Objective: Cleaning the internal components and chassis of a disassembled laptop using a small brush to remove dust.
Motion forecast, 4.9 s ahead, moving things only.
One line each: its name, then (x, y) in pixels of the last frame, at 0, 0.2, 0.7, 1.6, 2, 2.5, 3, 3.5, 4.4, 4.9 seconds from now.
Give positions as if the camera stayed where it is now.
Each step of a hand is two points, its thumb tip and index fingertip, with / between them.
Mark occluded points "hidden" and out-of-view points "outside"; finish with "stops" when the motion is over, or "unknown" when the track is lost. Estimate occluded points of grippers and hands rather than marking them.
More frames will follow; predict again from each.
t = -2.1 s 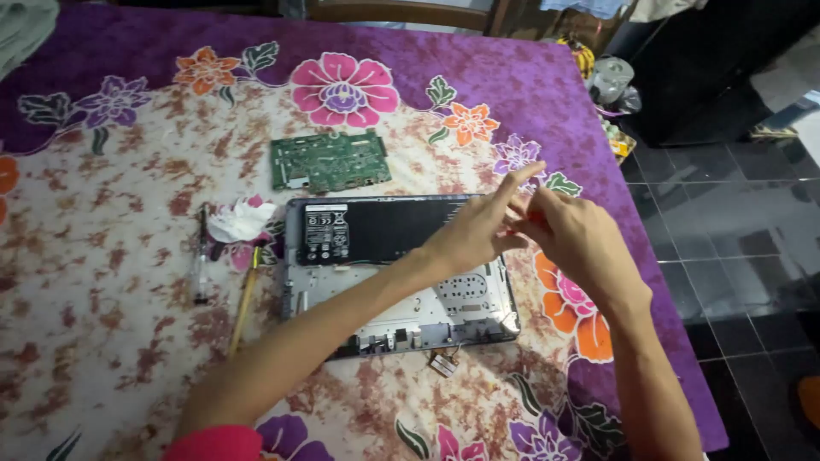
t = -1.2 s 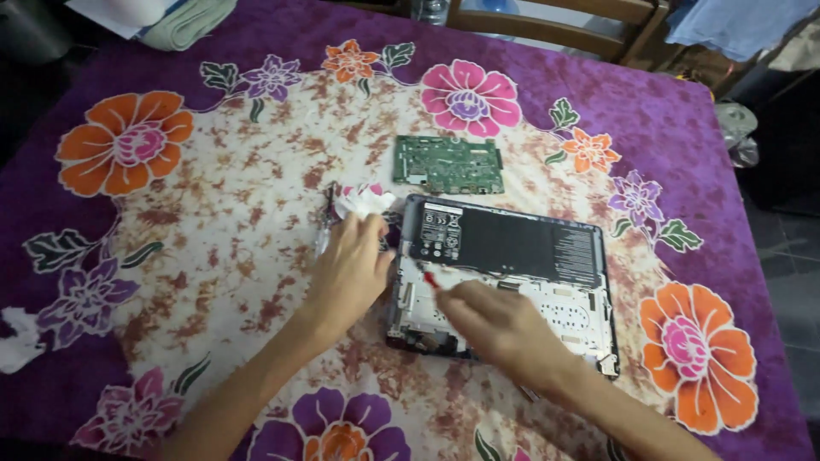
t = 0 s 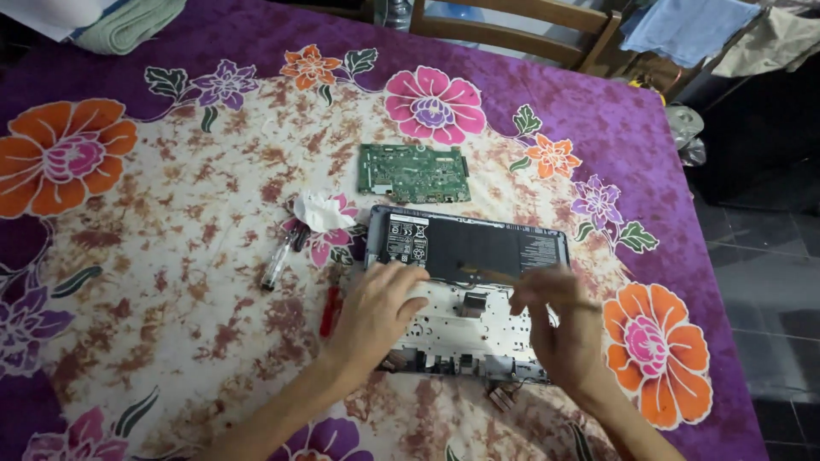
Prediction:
small wooden-handled brush: (528, 288) (539, 283) (541, 289) (502, 293) (515, 293) (530, 288) (536, 286) (528, 289) (525, 289) (481, 327)
left hand: (426, 304)/(426, 277) (420, 283)/(420, 283) (436, 272)/(432, 273) (436, 285)/(426, 259) (434, 284)/(425, 260) (437, 289)/(432, 279) (443, 296)/(443, 287) (437, 283)/(440, 275) (435, 283)/(434, 278) (430, 280)/(434, 274)
right hand: (536, 289)/(527, 295) (534, 287)/(530, 281) (535, 287)/(530, 282) (500, 297)/(500, 286) (510, 298)/(509, 293) (512, 290)/(513, 288) (536, 286)/(532, 287) (533, 289)/(526, 290) (520, 293)/(520, 289) (481, 337)/(480, 336)

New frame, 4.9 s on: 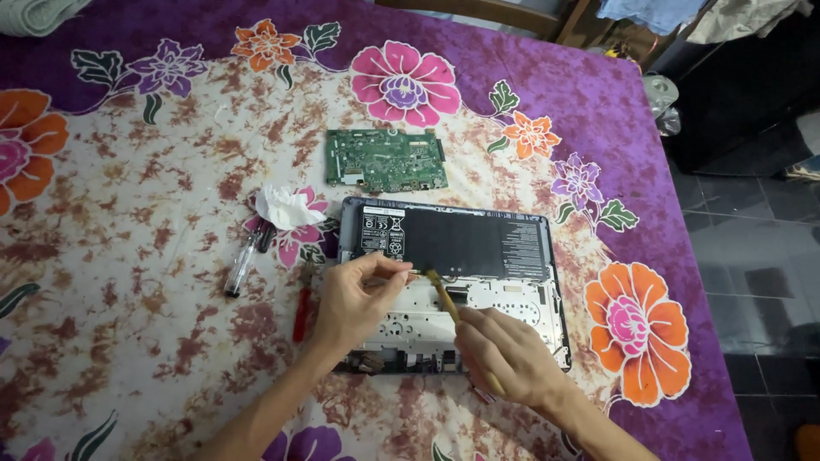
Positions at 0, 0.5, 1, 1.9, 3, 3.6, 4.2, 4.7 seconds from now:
small wooden-handled brush: (461, 325) (455, 332) (479, 310) (511, 294) (502, 291) (458, 245) (477, 181) (444, 191)
thin battery cable: (416, 271) (419, 273) (420, 272) (423, 272) (429, 278) (428, 283) stops
left hand: (407, 275)/(411, 268) (405, 274)/(409, 270) (405, 274)/(406, 271) (404, 273)/(405, 269) (415, 287)/(406, 265) (412, 305)/(413, 298) (412, 316)/(414, 295) (411, 315)/(414, 298)
right hand: (462, 334)/(461, 334) (457, 344)/(450, 345) (483, 318)/(478, 318) (509, 294)/(508, 291) (507, 291)/(497, 289) (470, 234)/(460, 241) (478, 189)/(469, 181) (449, 186)/(434, 192)

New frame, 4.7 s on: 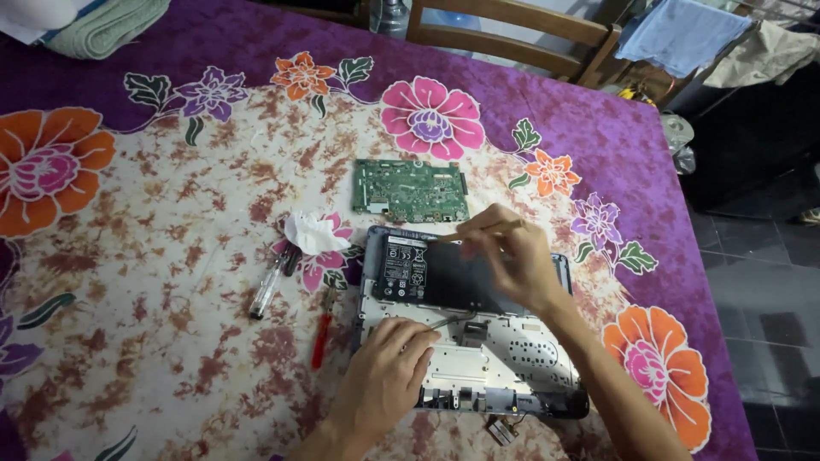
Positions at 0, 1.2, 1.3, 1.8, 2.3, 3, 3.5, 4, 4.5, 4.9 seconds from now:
small wooden-handled brush: (474, 233) (569, 256) (541, 274) (567, 264) (619, 276) (570, 255) (544, 275) (556, 284) (543, 286) (538, 298)
left hand: (432, 351)/(435, 334) (430, 353)/(435, 334) (427, 350)/(433, 336) (425, 352)/(431, 335) (423, 351)/(428, 335) (424, 353)/(431, 340) (427, 355)/(433, 337) (402, 330)/(403, 306) (367, 332)/(363, 297) (424, 395)/(433, 377)
right hand: (479, 229)/(463, 233) (566, 252)/(546, 261) (548, 267)/(532, 272) (566, 256)/(550, 266) (631, 268)/(617, 274) (565, 252)/(561, 261) (536, 269)/(511, 289) (559, 295)/(536, 280) (543, 290)/(528, 277) (534, 302)/(510, 295)

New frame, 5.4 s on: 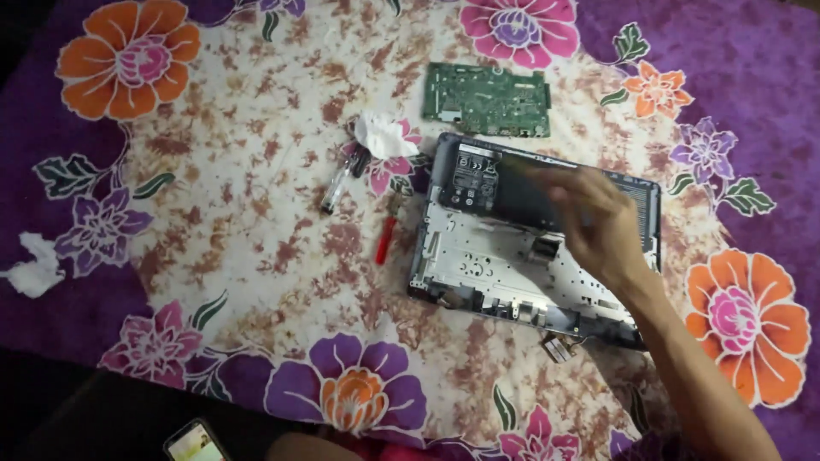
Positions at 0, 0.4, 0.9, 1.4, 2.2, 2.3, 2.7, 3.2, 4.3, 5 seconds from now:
small wooden-handled brush: (551, 177) (513, 187) (496, 153) (544, 117) (628, 133) (636, 149) (681, 182) (705, 195) (644, 198) (710, 201)
right hand: (552, 188)/(535, 182) (524, 181)/(500, 181) (492, 147)/(475, 161) (529, 112)/(529, 132) (620, 131)/(604, 146) (626, 141)/(607, 162) (668, 182)/(651, 206) (689, 194)/(669, 208) (658, 189)/(626, 195) (729, 206)/(690, 209)

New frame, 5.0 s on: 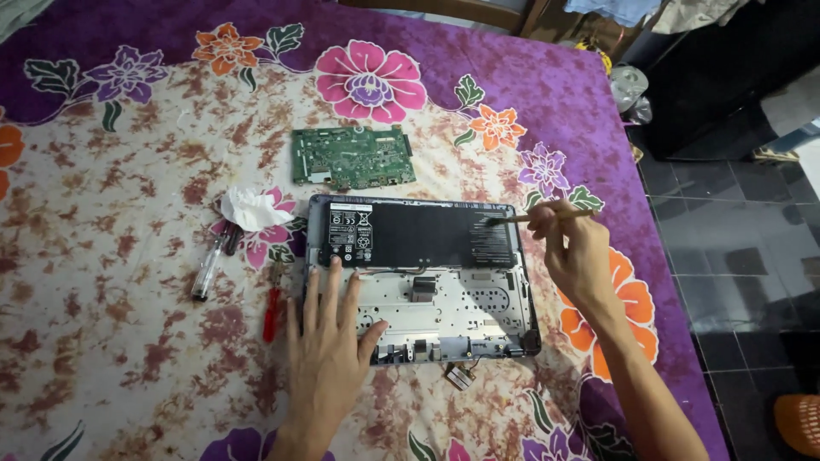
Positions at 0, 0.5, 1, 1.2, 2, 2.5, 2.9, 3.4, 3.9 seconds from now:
small wooden-handled brush: (538, 216) (520, 212) (388, 209) (384, 208) (502, 258) (393, 281) (370, 260) (336, 254) (319, 242)
left hand: (386, 323)/(356, 272) (387, 322)/(356, 271) (386, 324)/(356, 275) (386, 324)/(355, 276) (366, 315)/(357, 274) (297, 307)/(286, 268) (273, 304)/(273, 268) (266, 303)/(277, 269) (267, 307)/(280, 270)
right hand: (551, 219)/(527, 225) (507, 213)/(491, 229) (376, 213)/(363, 225) (384, 206)/(370, 223) (503, 257)/(481, 266) (393, 286)/(384, 288) (369, 259)/(354, 265) (316, 264)/(316, 258) (301, 255)/(310, 256)

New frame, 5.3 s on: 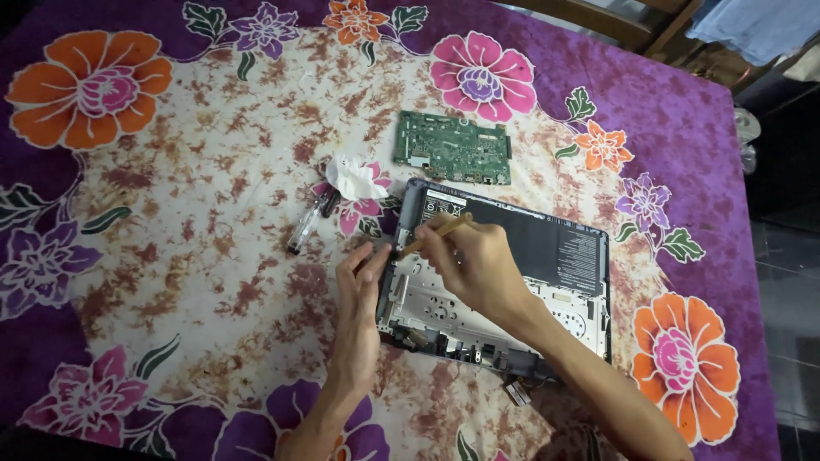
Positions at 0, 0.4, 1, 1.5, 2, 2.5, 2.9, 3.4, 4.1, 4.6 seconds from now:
small wooden-handled brush: (433, 236) (434, 232) (431, 278) (455, 270) (485, 293) (497, 289) (511, 296) (540, 327) (519, 358) (527, 349)
left hand: (364, 274)/(372, 244) (365, 275)/(372, 246) (363, 273)/(373, 243) (366, 273)/(372, 240) (371, 269)/(382, 242) (406, 301)/(395, 250) (410, 317)/(409, 256) (416, 325)/(427, 288) (418, 373)/(423, 349) (413, 372)/(417, 359)
right hand: (423, 232)/(430, 248) (425, 231)/(429, 245) (413, 284)/(407, 294) (441, 276)/(429, 286) (483, 298)/(464, 299) (499, 290)/(487, 290) (509, 303)/(489, 310) (537, 333)/(520, 332) (511, 366)/(497, 362) (513, 354)/(506, 347)

